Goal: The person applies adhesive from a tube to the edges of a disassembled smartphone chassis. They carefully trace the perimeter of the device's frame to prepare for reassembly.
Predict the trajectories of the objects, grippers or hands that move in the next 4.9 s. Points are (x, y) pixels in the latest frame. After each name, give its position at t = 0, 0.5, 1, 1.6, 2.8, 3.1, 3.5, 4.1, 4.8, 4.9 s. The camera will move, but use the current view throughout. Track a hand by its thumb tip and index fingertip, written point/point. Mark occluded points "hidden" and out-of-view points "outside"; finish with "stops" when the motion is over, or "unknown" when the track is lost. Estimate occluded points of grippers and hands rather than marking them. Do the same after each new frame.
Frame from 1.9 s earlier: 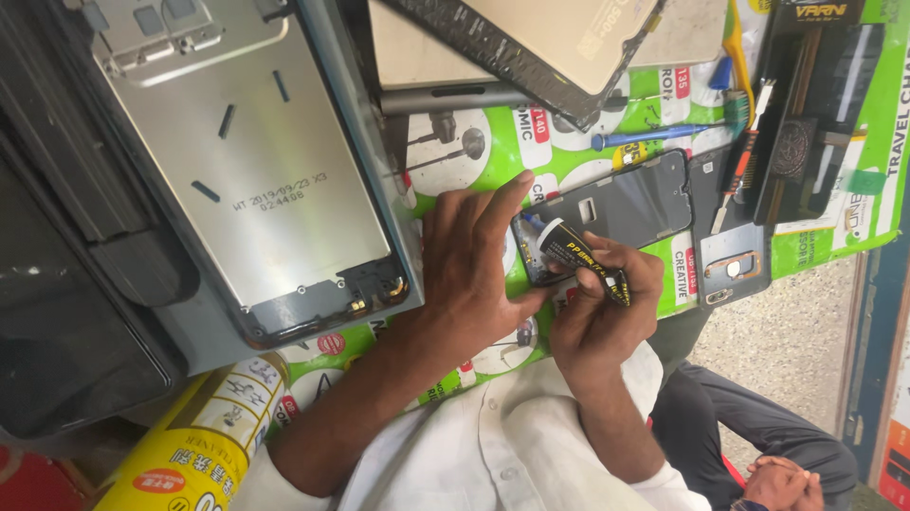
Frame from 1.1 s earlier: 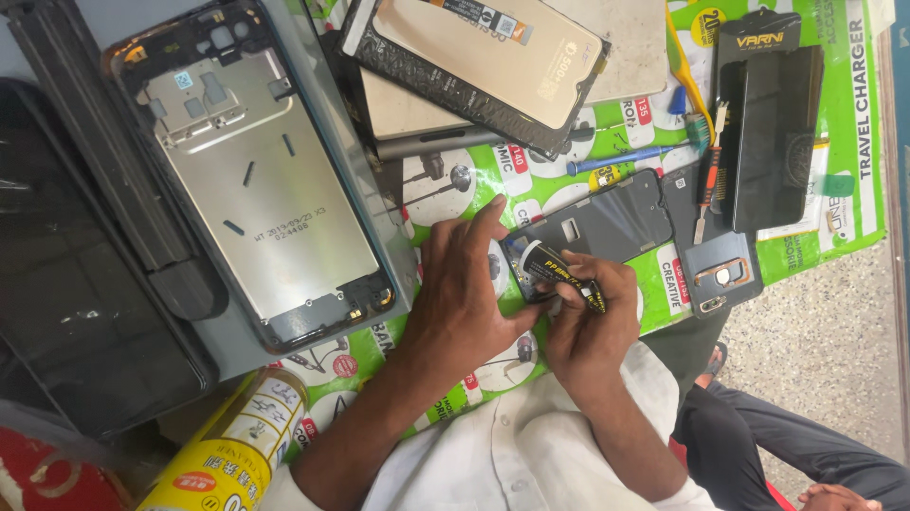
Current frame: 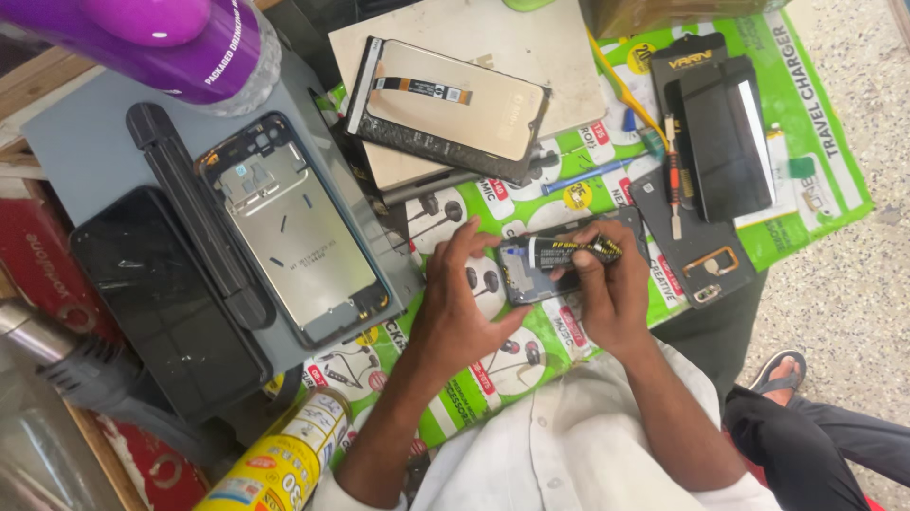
dark gray smartphone chassis: (569, 257) (591, 280) (574, 279) (560, 277) (556, 270) (555, 273) stops
black adhesive tube with blue nozzle: (567, 251) (582, 248) (565, 245) (555, 253) (551, 248) (551, 253) (553, 245) (547, 247) (574, 249) (598, 244)
left hand: (523, 309)/(473, 220) (533, 327)/(496, 224) (520, 326)/(484, 204) (514, 322)/(467, 199) (514, 316)/(462, 195) (512, 316)/(460, 198) (509, 312)/(447, 195) stops
right hand: (580, 252)/(583, 241) (596, 249)/(594, 234) (572, 242)/(576, 231) (564, 249)/(571, 237) (557, 246)/(569, 233) (560, 250)/(570, 239) (565, 241)/(574, 230) (555, 245)/(565, 233) (592, 248)/(597, 233) (622, 243)/(623, 228)

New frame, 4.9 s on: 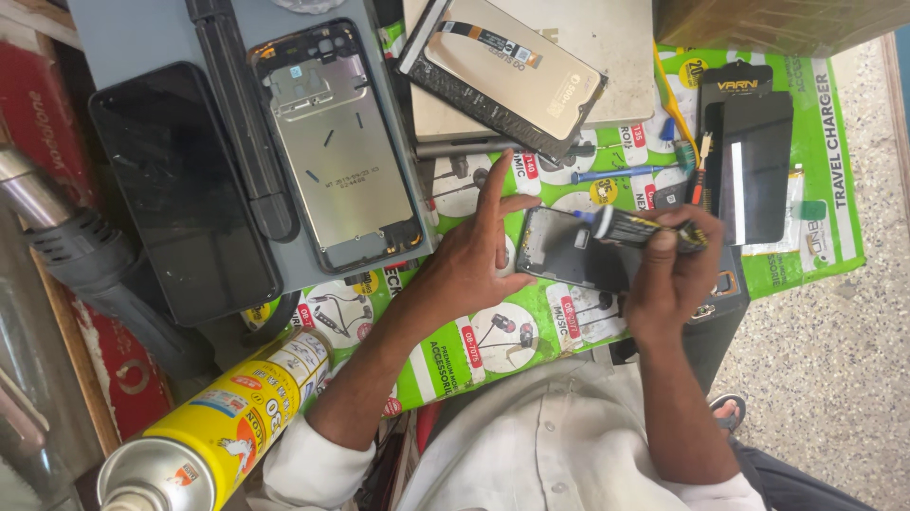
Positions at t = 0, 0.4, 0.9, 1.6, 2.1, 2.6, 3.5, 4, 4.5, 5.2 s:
dark gray smartphone chassis: (586, 251) (601, 260) (592, 260) (587, 259) (581, 260) (575, 261) (579, 274) stops
black adhesive tube with blue nozzle: (638, 230) (648, 242) (637, 229) (662, 233) (635, 236) (616, 249) (615, 230) stops
left hand: (533, 286)/(502, 152) (547, 295)/(512, 146) (542, 303)/(529, 157) (537, 302)/(553, 192) (537, 302)/(553, 191) (536, 301)/(553, 193) (536, 305)/(557, 201) stops
right hand: (665, 232)/(665, 218) (688, 229)/(669, 220) (673, 216)/(652, 206) (703, 238)/(684, 225) (671, 238)/(654, 223) (658, 241)/(633, 230) (648, 227)/(639, 213) (638, 235)/(639, 220) stops

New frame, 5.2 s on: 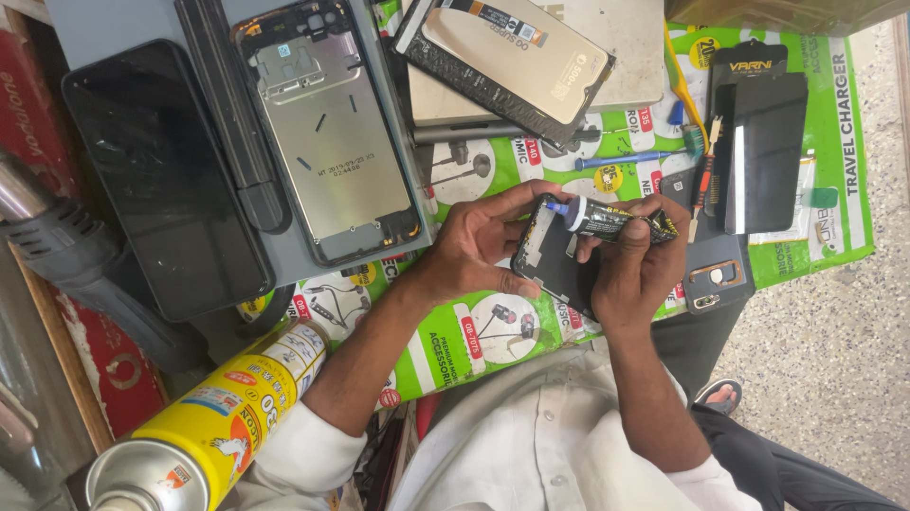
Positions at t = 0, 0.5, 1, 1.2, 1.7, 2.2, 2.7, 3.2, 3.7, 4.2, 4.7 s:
black adhesive tube with blue nozzle: (610, 221) (609, 222) (612, 223) (611, 228) (611, 230) (606, 236) (603, 244) stops
right hand: (638, 223)/(636, 208) (637, 219)/(634, 206) (638, 227)/(634, 212) (634, 232)/(633, 218) (635, 234)/(634, 223) (630, 243)/(629, 230) (629, 250)/(626, 235) stops

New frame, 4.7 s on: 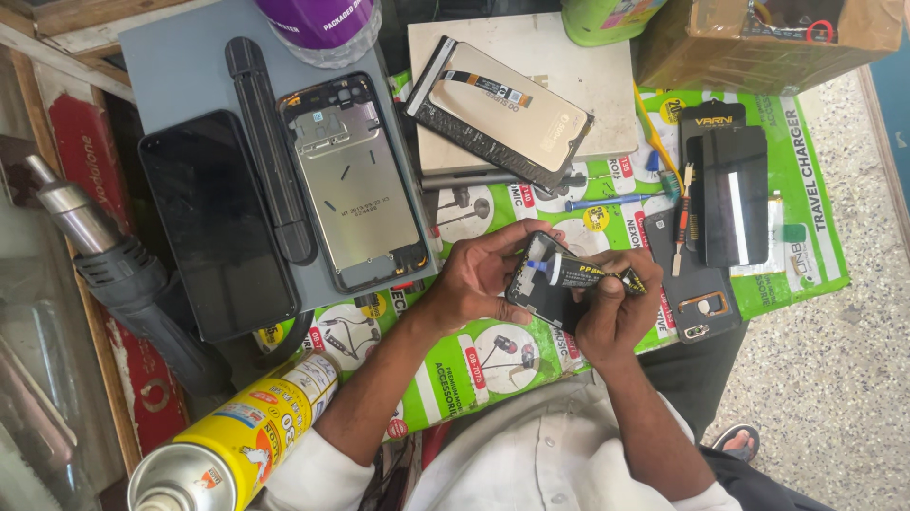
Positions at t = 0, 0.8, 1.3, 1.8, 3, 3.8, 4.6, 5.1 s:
black adhesive tube with blue nozzle: (589, 274) (581, 282) (581, 288) (580, 288) (580, 286) (581, 287) stops
right hand: (611, 280)/(610, 266) (606, 289)/(606, 273) (604, 294)/(606, 276) (602, 294)/(604, 276) (604, 293)/(606, 275) (607, 294)/(607, 277) (601, 302)/(604, 280) (600, 301)/(605, 278)

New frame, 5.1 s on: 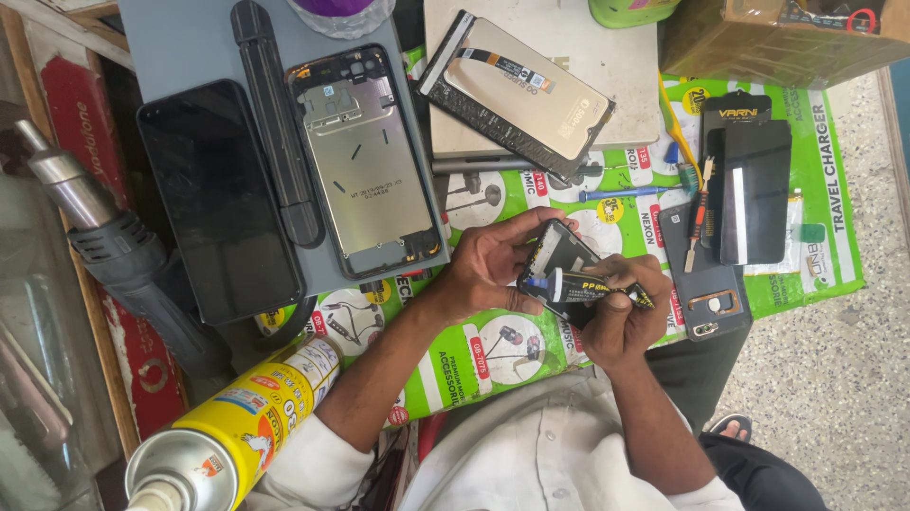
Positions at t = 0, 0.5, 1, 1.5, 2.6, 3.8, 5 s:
dark gray smartphone chassis: (567, 280) (566, 277) (515, 292) (522, 284) (525, 295) stops
black adhesive tube with blue nozzle: (590, 288) (605, 289) (721, 231) (634, 262) (596, 256) (595, 256) (654, 244)
left hand: (538, 313)/(559, 213) (541, 309)/(558, 208) (489, 211)/(548, 203) (487, 206)/(559, 208) (504, 217)/(565, 223) (508, 220)/(569, 228) (537, 273)/(564, 230)
right hand: (615, 298)/(619, 273) (639, 298)/(637, 277) (763, 244)/(731, 215) (641, 272)/(640, 246) (604, 255)/(602, 240) (606, 256)/(604, 243) (682, 258)/(669, 235)

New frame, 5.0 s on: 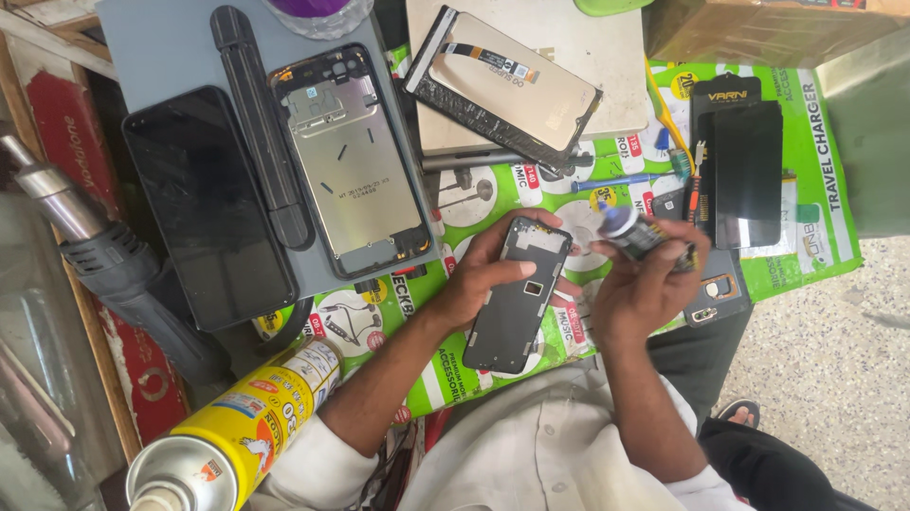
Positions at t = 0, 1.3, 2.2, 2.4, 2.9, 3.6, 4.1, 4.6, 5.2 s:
black adhesive tube with blue nozzle: (641, 237) (567, 210) stops
left hand: (528, 268)/(555, 224) (527, 269)/(553, 232) (526, 263)/(542, 247) (523, 262)/(544, 232) (523, 263)/(553, 221) (524, 256)/(556, 222) (483, 208)/(536, 191) (477, 208)/(532, 197) (476, 211)/(531, 197)
right hand: (673, 250)/(660, 227) (535, 251)/(531, 231) (532, 255)/(541, 226) (529, 254)/(539, 244) (541, 251)/(563, 240) (653, 193)/(666, 178) (590, 234)/(633, 202) (588, 270)/(624, 249) (580, 286)/(597, 245)

